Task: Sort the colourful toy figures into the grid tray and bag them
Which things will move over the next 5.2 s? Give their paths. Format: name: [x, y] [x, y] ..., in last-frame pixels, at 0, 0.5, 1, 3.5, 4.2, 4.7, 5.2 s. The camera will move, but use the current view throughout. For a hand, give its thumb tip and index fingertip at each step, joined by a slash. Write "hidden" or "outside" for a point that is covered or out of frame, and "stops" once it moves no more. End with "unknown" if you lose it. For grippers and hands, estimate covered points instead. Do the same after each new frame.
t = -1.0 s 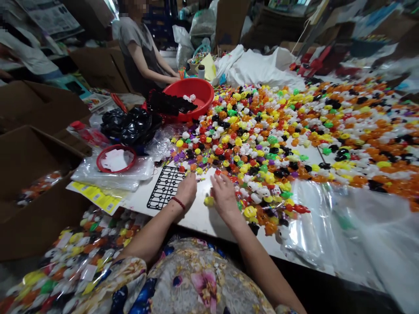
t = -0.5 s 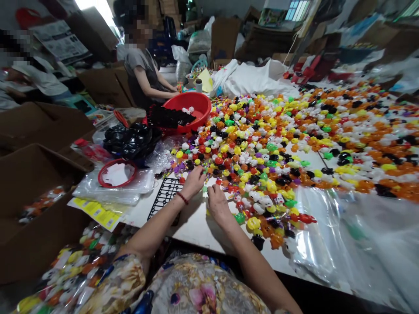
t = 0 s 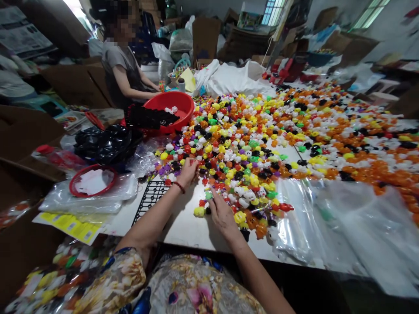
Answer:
green toy figure: [209, 195] [207, 198] [206, 213] hidden hidden hidden hidden
red toy figure: hidden [201, 194] [203, 208] [219, 197] [218, 200] [217, 203] [219, 223]
white toy figure: hidden hidden hidden [215, 127] hidden hidden [216, 208]
white toy figure: hidden hidden hidden [213, 196] [213, 196] [200, 206] [203, 213]
left hand: [198, 163]/[199, 162] [201, 189]/[201, 190] [206, 200]/[205, 206] [258, 209]/[253, 188] [259, 236]/[266, 230] [203, 226]/[207, 218] [205, 213]/[202, 209]
right hand: [209, 201]/[206, 186] [209, 201]/[204, 193] [207, 213]/[200, 208] [202, 130]/[207, 121] [209, 203]/[207, 201] [217, 209]/[222, 208] [216, 231]/[216, 218]

